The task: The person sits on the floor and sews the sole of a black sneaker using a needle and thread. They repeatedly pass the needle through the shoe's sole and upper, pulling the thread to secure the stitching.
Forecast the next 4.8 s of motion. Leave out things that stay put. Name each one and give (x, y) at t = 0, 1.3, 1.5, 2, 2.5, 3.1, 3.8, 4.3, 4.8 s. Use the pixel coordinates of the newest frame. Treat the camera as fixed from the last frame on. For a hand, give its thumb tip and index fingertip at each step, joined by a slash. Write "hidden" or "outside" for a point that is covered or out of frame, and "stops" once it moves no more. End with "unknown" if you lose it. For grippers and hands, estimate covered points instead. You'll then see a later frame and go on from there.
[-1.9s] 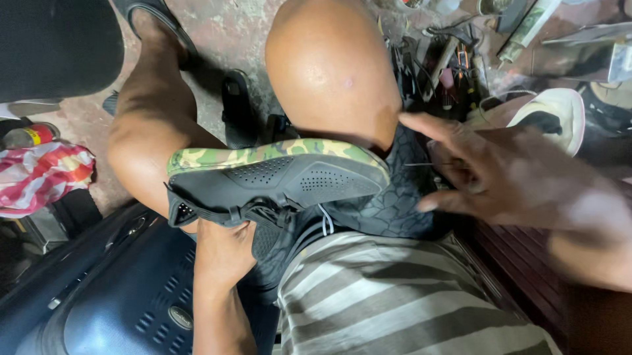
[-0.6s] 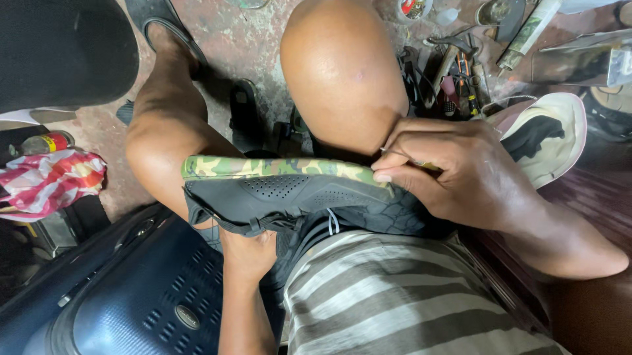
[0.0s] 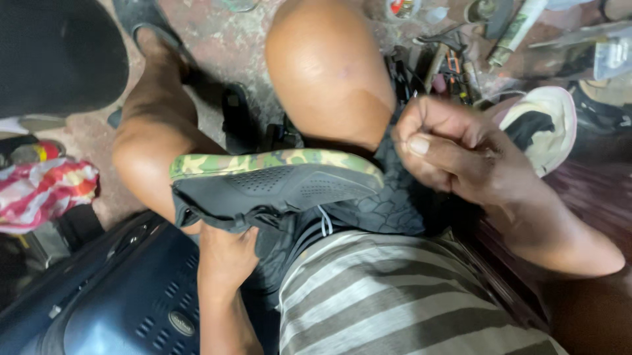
black sneaker with camouflage sole: (275, 187) (298, 142) (291, 146) (285, 151) (280, 152) (326, 184) (265, 224) (246, 231) (232, 221)
sewing awl with brass-colored handle: (482, 154) hidden hidden hidden (448, 172) hidden hidden hidden (319, 247)
black sewing thread: hidden hidden hidden hidden hidden (333, 96) (380, 114) (330, 179) (270, 256)
left hand: (258, 217)/(258, 193) (277, 171)/(284, 164) (277, 176)/(274, 153) (275, 173)/(265, 147) (271, 169)/(268, 148) (308, 235)/(319, 181) (264, 236)/(260, 185) (253, 250)/(242, 199) (246, 256)/(234, 205)
right hand: (415, 146)/(410, 148) (440, 117)/(431, 118) (443, 143)/(433, 140) (409, 175)/(408, 179) (405, 163)/(407, 173) (451, 71)/(447, 110) (441, 86)/(439, 95) (346, 186)/(342, 192) (279, 260)/(282, 250)

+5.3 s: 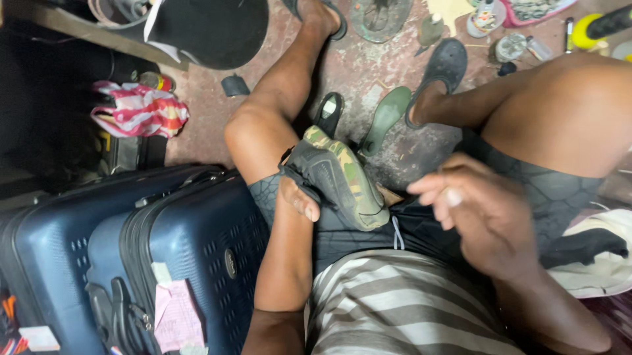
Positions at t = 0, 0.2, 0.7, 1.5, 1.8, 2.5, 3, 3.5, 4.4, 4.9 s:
black sneaker with camouflage sole: (336, 179) (336, 177) (340, 170) (343, 165) (365, 171) (374, 168) (398, 171) (403, 168) (452, 164) (446, 166)
sewing awl with brass-colored handle: hidden hidden hidden (441, 201) hidden hidden hidden (546, 251) (592, 244) (590, 240)
black sewing thread: hidden hidden hidden hidden hidden hidden hidden (310, 154) (289, 150) (278, 147)
left hand: (334, 203)/(345, 154) (334, 202)/(344, 153) (330, 214)/(343, 165) (354, 221)/(369, 172) (376, 234)/(404, 172) (404, 225)/(421, 179) (338, 189)/(339, 184) (283, 151)/(281, 151) (258, 87)/(237, 74) (381, 182)/(379, 152)
right hand: (444, 190)/(417, 184) (447, 200)/(427, 185) (438, 227)/(419, 203) (468, 221)/(445, 195) (484, 207)/(467, 193) (477, 196)/(477, 197) (507, 198)/(519, 179) (423, 223)/(412, 204) (470, 225)/(470, 201) (462, 230)/(466, 202)

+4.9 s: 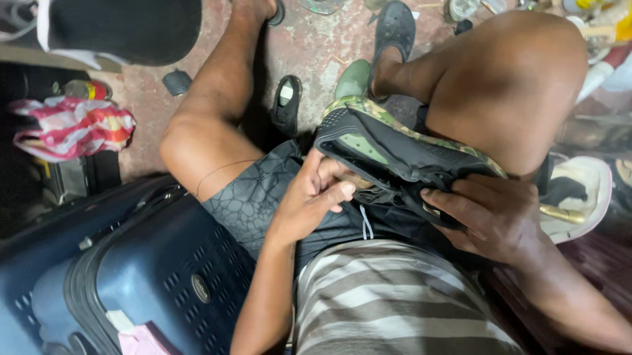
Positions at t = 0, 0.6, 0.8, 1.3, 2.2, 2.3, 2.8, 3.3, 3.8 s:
black sneaker with camouflage sole: (407, 156) (401, 157) (396, 159) (386, 177) (370, 198) (369, 204) (358, 196) (329, 188) (334, 199)
sewing awl with brass-colored handle: (558, 213) (552, 210) (553, 208) (546, 191) (535, 197) (535, 191) (503, 203) (485, 181) hidden
black sewing thread: (225, 168) (226, 159) (226, 156) (244, 143) (251, 147) (244, 150) (246, 147) (239, 125) hidden
left hand: (344, 184)/(337, 151) (255, 143)/(261, 144) (359, 174)/(350, 170) (339, 222)/(334, 219) (338, 216)/(331, 218) (348, 237)/(343, 238) (340, 229)/(340, 225) (321, 225)/(319, 233) (312, 218)/(321, 212)
right hand: (434, 218)/(431, 192) (431, 229)/(420, 195) (436, 235)/(411, 198) (432, 235)/(406, 209) (410, 254)/(409, 246) (414, 260)/(415, 250) (393, 254)/(382, 235) (504, 196)/(489, 189) (493, 226)/(473, 206)

